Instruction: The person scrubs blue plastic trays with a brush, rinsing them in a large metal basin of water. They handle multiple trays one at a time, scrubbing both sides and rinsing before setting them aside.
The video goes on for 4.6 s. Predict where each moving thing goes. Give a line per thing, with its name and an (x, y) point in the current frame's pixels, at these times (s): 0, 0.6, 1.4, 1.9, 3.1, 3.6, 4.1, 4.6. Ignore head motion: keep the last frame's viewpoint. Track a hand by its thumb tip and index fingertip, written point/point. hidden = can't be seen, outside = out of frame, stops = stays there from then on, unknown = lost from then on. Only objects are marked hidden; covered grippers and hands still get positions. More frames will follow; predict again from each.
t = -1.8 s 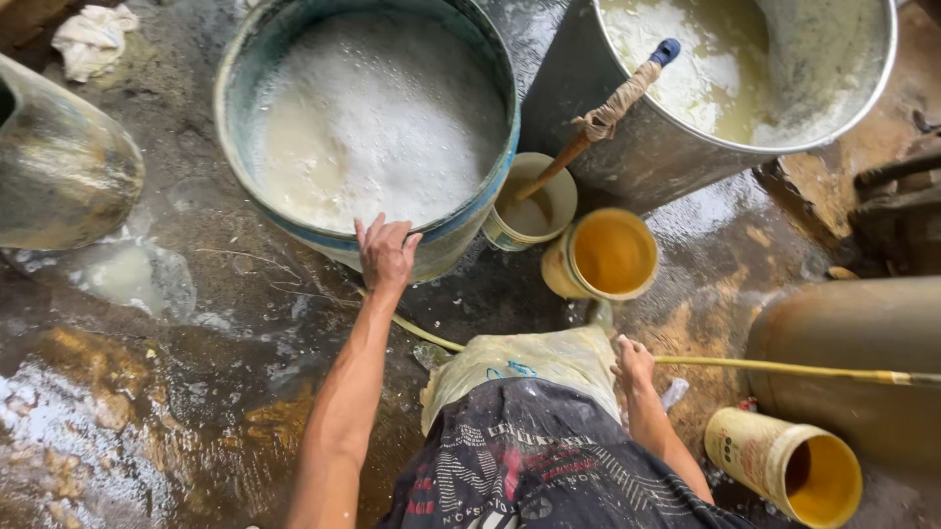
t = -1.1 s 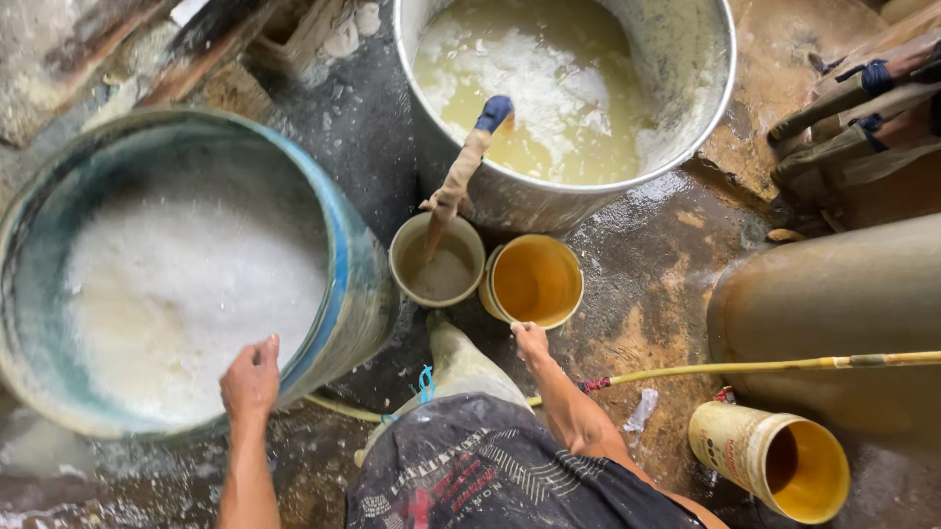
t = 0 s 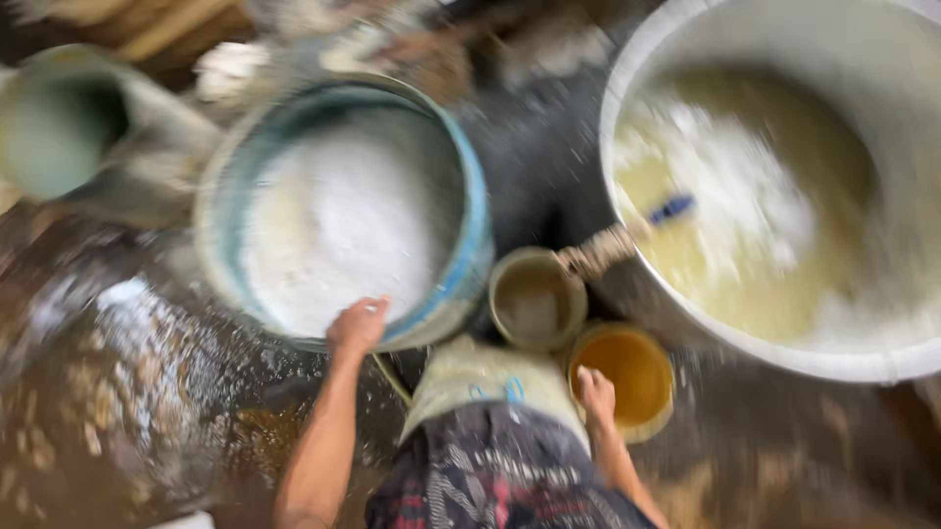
left hand: (387, 298)/(377, 303) (392, 301)/(386, 296) (210, 337)/(221, 335) (139, 288)/(146, 302) outside outside unknown
right hand: (576, 356)/(576, 357) (404, 275)/(411, 268) (439, 256)/(455, 247) (387, 156)/(408, 148) outside outside outside outside

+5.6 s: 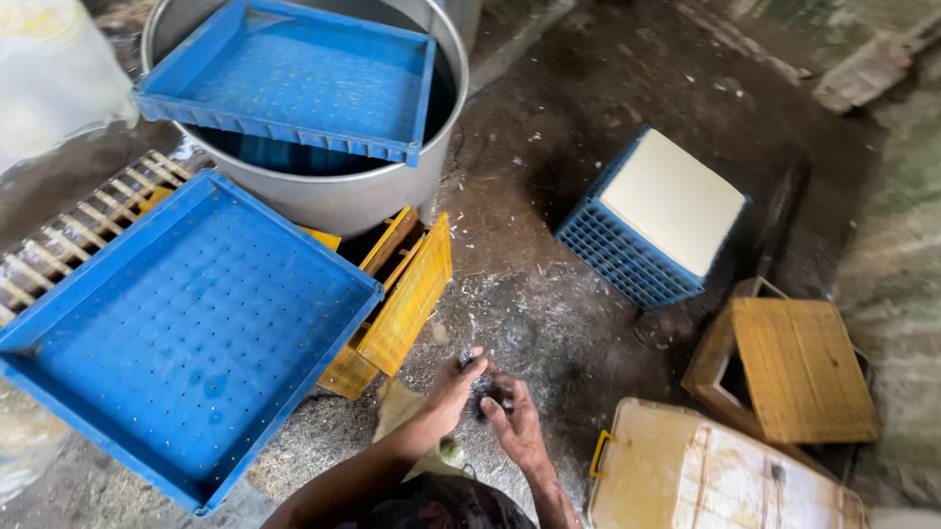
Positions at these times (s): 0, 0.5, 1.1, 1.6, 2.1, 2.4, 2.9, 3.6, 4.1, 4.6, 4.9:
blue perforated plastic tray: (294, 81) (294, 81) (318, 79) (304, 36) (301, 93) (292, 77) (301, 77) (310, 80) (303, 84) (304, 69) (304, 90)
steel wool scrubber: (479, 376) (531, 233) (424, 90) (396, 88) (364, 69) (262, 22) (299, 45) (428, 84) (330, 37) (371, 66) (263, 38)
left hand: (484, 360)/(485, 356) (452, 210)/(446, 219) (392, 171)/(343, 181) (351, 172)/(296, 169) (374, 229)/(341, 241) (374, 214)/(339, 220) (377, 219)/(341, 227) (365, 215)/(331, 215) (373, 223)/(337, 226) (371, 218)/(333, 218) (377, 235)/(342, 235)
right hand: (486, 400)/(496, 378) (533, 242)/(536, 213) (432, 96)/(417, 82) (405, 94)/(383, 82) (368, 67)/(362, 67) (276, 38)/(268, 40) (310, 50)/(307, 46) (446, 89)/(437, 92) (334, 48)/(320, 43) (376, 72)/(363, 69) (253, 44)/(250, 32)

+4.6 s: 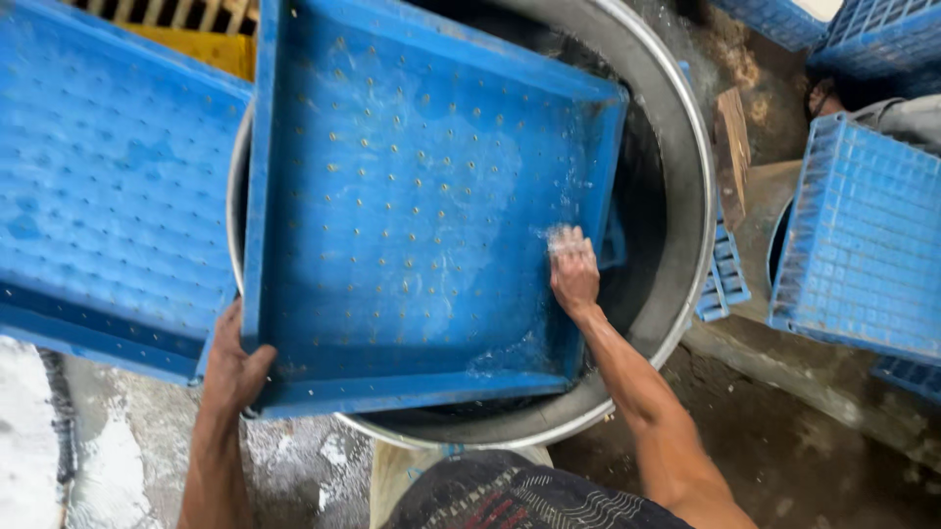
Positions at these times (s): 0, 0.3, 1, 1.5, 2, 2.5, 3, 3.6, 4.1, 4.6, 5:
blue perforated plastic tray: (426, 213) (415, 217) (418, 221) (427, 222) (433, 219) (437, 218) (438, 215) (437, 201) stops
steel wool scrubber: (562, 240) (542, 89) (598, 86) (609, 108) (609, 112) (494, 4) (562, 35) (354, 202) (549, 90) (513, 130) (551, 100)
left hand: (266, 349)/(256, 298) (262, 353)/(252, 308) (266, 360)/(252, 307) (271, 352)/(261, 298) (274, 352)/(267, 301) (275, 349)/(257, 297) (275, 347)/(259, 285) stops
right hand: (554, 249)/(554, 229) (526, 81)/(545, 67) (587, 103)/(595, 100) (588, 124)/(595, 123) (595, 110)/(603, 109) (492, 6)/(493, 11) (559, 24)/(559, 20) (356, 217)/(351, 198) (527, 96)/(540, 75) (492, 158)/(492, 130) (531, 111)/(538, 101)

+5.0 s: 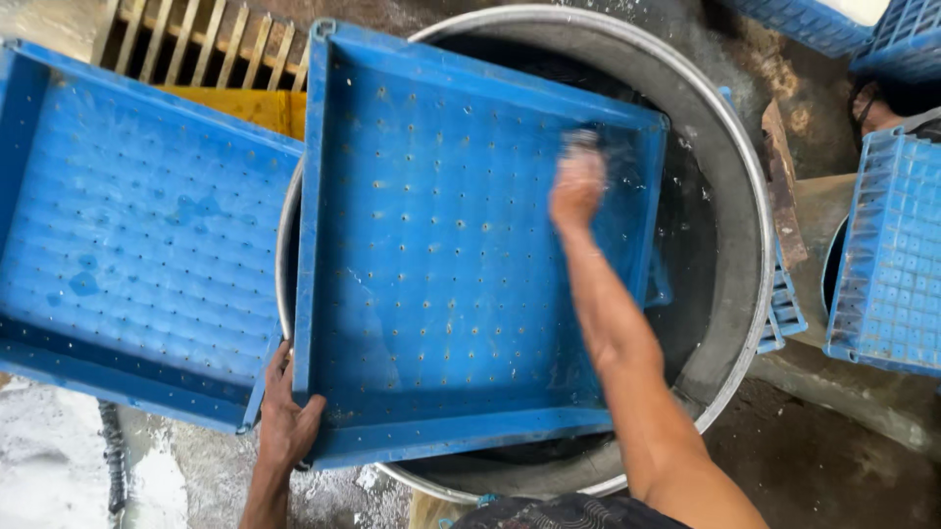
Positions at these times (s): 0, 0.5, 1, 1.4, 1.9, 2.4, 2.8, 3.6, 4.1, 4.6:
blue perforated plastic tray: (473, 247) (479, 243) (480, 250) (478, 241) (480, 252) (485, 262) (485, 276) (479, 282) (471, 299) (478, 295)
steel wool scrubber: (584, 144) (418, 195) (386, 100) (397, 369) (475, 233) (352, 326) (370, 389) (569, 278) (593, 336) (399, 386)
left hand: (314, 395)/(305, 345) (335, 367)/(310, 333) (331, 363)/(314, 332) (330, 354)/(312, 325) (314, 342)/(311, 314) (319, 329)/(318, 304) (322, 324)/(318, 301) (309, 328)/(307, 309) (307, 322)/(310, 316) (306, 314)/(309, 314)
right hand: (563, 155)/(570, 144) (415, 196)/(411, 186) (382, 130)/(378, 107) (411, 359)/(399, 358) (452, 259)/(437, 234) (348, 348)/(344, 341) (371, 387)/(365, 388) (530, 308)/(531, 291) (575, 353)/(581, 324) (408, 401)/(404, 389)

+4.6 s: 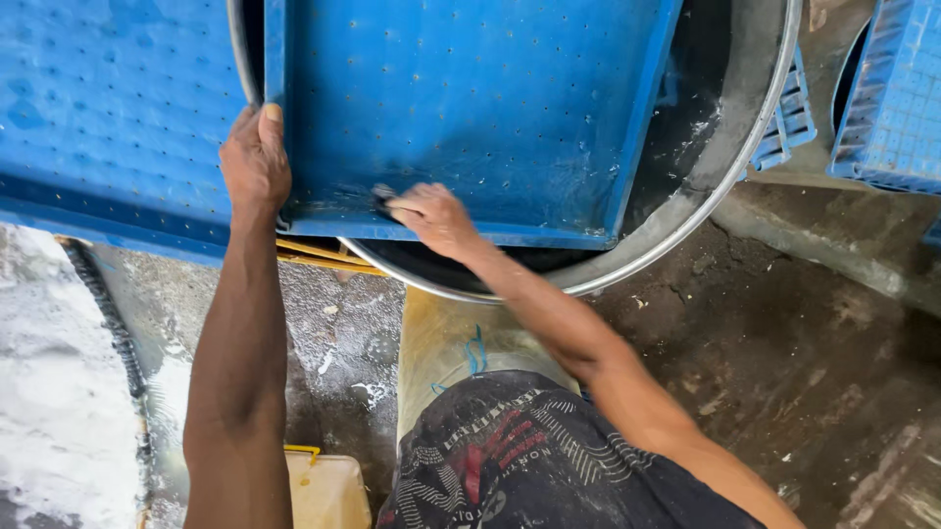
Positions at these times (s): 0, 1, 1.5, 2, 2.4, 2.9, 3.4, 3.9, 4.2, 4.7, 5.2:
blue perforated plastic tray: (463, 88) (469, 49) (463, 32) (433, 51) (456, 32) (491, 35) outside outside (521, 34) (394, 188) (412, 144)
steel wool scrubber: (387, 200) (436, 185) outside (641, 131) (662, 134) hidden hidden hidden (695, 116) (497, 324) (486, 267)
left hand: (270, 102)/(276, 116) (269, 109)/(275, 105) (289, 150)/(261, 117) (275, 193)/(252, 126) (311, 182)/(281, 123) (313, 216)/(303, 178) (423, 125)/(416, 110) outside (576, 37)/outside (307, 287)/(303, 255) (344, 272)/(357, 247)
right hand: (397, 214)/(392, 205) (427, 191)/(423, 190) outside (616, 120)/(641, 110) (668, 94)/(645, 114) (698, 82)/(715, 87) outside outside (628, 224)/(665, 185) (510, 346)/(505, 331) (483, 285)/(489, 251)

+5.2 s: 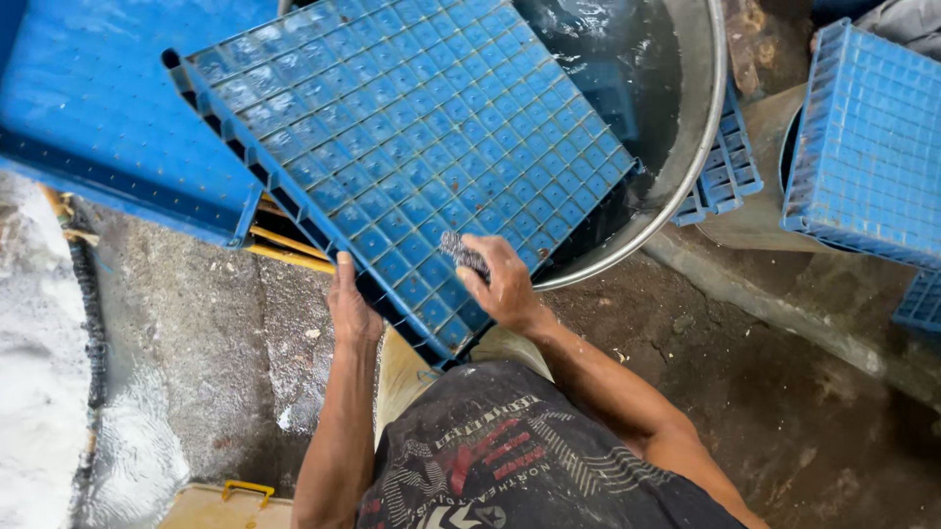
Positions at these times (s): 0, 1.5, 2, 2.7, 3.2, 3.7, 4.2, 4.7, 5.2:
blue perforated plastic tray: (412, 154) (457, 127) (454, 153) (469, 148) (479, 130) (470, 92) (460, 60) (470, 78) (456, 113)
steel wool scrubber: (463, 253) (400, 219) (543, 198) (513, 207) (372, 230) (343, 144) (314, 49) outside outside
left hand: (337, 254)/(352, 240) (334, 178)/(318, 168) (340, 157)/(328, 141) (350, 137)/(334, 125) (345, 127)/(333, 109) (332, 125)/(323, 116) (348, 142)/(322, 133) (372, 171)/(332, 159) (352, 186)/(318, 174)
right hand: (459, 270)/(467, 238) (415, 222)/(417, 212) (511, 205)/(512, 213) (495, 210)/(496, 216) (373, 229)/(377, 222) (328, 125)/(334, 123) (301, 42)/(317, 39) outside outside

